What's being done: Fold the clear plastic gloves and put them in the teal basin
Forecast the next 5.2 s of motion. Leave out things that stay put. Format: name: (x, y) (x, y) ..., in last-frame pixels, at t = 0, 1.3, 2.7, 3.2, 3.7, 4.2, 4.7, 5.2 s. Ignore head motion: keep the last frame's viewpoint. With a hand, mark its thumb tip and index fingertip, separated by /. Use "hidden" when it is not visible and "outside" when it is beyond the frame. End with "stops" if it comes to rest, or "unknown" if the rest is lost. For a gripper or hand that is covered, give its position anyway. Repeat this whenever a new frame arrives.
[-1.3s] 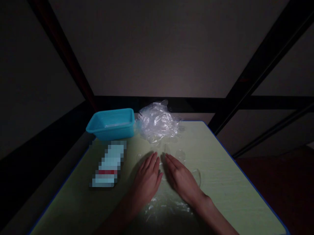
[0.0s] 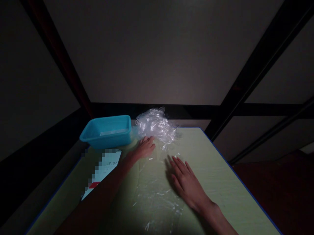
clear plastic glove: (158, 183) (162, 188) (163, 193) (164, 193) (163, 196) (160, 196) (160, 194) (169, 196)
left hand: (152, 144)/(155, 142) (158, 184)/(159, 166) (182, 231)/(187, 203) outside/(189, 209) outside outside outside outside
right hand: (172, 175)/(168, 161) (170, 178)/(163, 162) (187, 184)/(184, 166) (190, 183)/(187, 166) (191, 188)/(182, 174) (179, 184)/(169, 174) (172, 169)/(170, 167) (182, 184)/(175, 172)

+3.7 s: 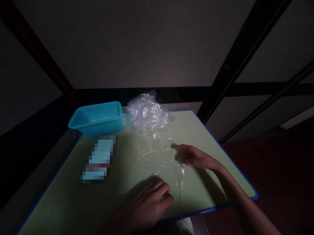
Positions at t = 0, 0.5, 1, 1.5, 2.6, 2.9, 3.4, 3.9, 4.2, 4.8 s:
clear plastic glove: (157, 170) (154, 169) (154, 168) (161, 168) (163, 160) stops
left hand: (165, 204)/(168, 207) (169, 208)/(171, 205) (169, 209)/(173, 205) (163, 207)/(173, 202) (141, 186)/(149, 173) (142, 184)/(146, 185) (139, 178)/(142, 169) (140, 180)/(145, 172) (157, 201)/(158, 172) (157, 205)/(158, 172)
right hand: (181, 161)/(173, 151) (170, 158)/(162, 151) (164, 146)/(162, 145) (173, 158)/(167, 149) (176, 183)/(175, 187) (179, 180)/(181, 185) (175, 162)/(176, 164) (175, 164)/(170, 156) (155, 176)/(152, 158) (164, 175)/(170, 152)

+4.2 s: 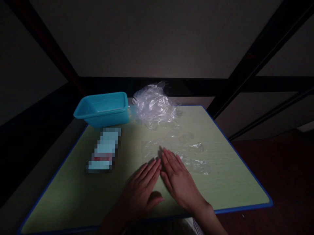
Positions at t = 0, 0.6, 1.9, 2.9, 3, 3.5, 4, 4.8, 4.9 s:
clear plastic glove: (171, 155) (171, 155) (173, 162) (171, 161) stops
left hand: (162, 196)/(163, 168) (162, 200)/(163, 168) (167, 162)/(169, 149) (167, 157)/(169, 149) (167, 155)/(169, 149) (170, 155)/(171, 142) stops
right hand: (161, 172)/(158, 154) (170, 171)/(176, 149) (180, 133)/(179, 126) (175, 159)/(176, 158) (175, 155)/(175, 155) (169, 157)/(168, 141) (168, 159)/(168, 141) (169, 170)/(171, 148) (169, 169)/(171, 147)

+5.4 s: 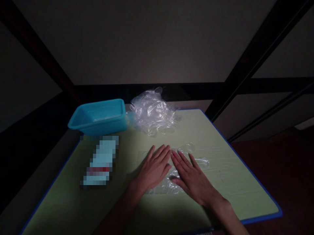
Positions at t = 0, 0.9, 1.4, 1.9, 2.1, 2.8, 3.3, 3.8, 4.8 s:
clear plastic glove: (171, 171) (172, 174) (176, 180) (176, 180) (177, 180) (179, 181) (179, 181) (179, 183) (176, 179)
left hand: (171, 165)/(172, 152) (155, 176)/(161, 163) (170, 217)/(170, 193) (156, 179)/(167, 165) (161, 178)/(168, 161) (166, 185)/(173, 162) (168, 190)/(172, 162) (169, 189)/(173, 161) (176, 226)/(185, 197)
right hand: (170, 180)/(172, 155) (187, 156)/(181, 141) (176, 155)/(160, 143) (174, 155)/(155, 146) (184, 156)/(170, 146) (192, 161)/(182, 151) (193, 165)/(183, 155) (202, 186)/(191, 181) (220, 208)/(214, 217)

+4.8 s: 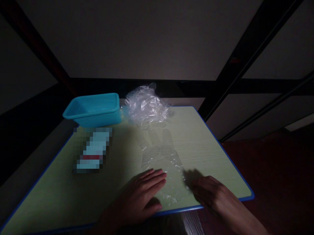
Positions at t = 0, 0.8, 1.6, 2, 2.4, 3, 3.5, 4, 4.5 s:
clear plastic glove: (163, 166) (161, 166) (160, 165) (159, 163) (156, 161) (157, 160) (155, 155) (155, 153) (154, 149)
left hand: (159, 205)/(169, 181) (162, 220)/(167, 183) (153, 198)/(161, 188) (150, 191)/(157, 191) (146, 183)/(153, 186) (143, 188)/(149, 181) (138, 175)/(146, 168) (138, 169)/(141, 150) (141, 161)/(141, 150)
right hand: (198, 191)/(193, 198) (193, 189)/(191, 200) (194, 189)/(191, 195) (184, 193)/(176, 169) (179, 187)/(170, 165) (175, 176)/(162, 166) (175, 172)/(163, 166) (170, 153)/(172, 165) (166, 146)/(167, 152)

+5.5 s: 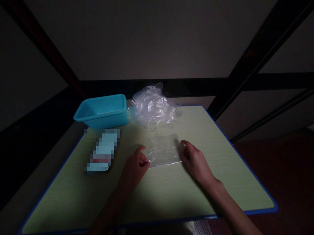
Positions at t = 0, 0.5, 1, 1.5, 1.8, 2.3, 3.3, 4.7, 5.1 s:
clear plastic glove: (163, 151) (163, 150) (166, 150) (165, 150) (163, 149) (163, 150) (162, 150) (169, 166) (161, 171)
left hand: (147, 163)/(147, 150) (152, 165)/(157, 154) (166, 175)/(167, 155) (165, 175)/(166, 155) (165, 174)/(166, 154) (166, 175)/(166, 154) (150, 169)/(155, 160) (141, 160)/(147, 163) (144, 150)/(141, 154)
right hand: (183, 153)/(178, 143) (178, 160)/(173, 151) (185, 147)/(180, 138) (186, 149)/(177, 140) (182, 157)/(174, 143) (172, 185)/(169, 158) (182, 159)/(171, 158) (194, 156)/(187, 156) (182, 156)/(177, 152)

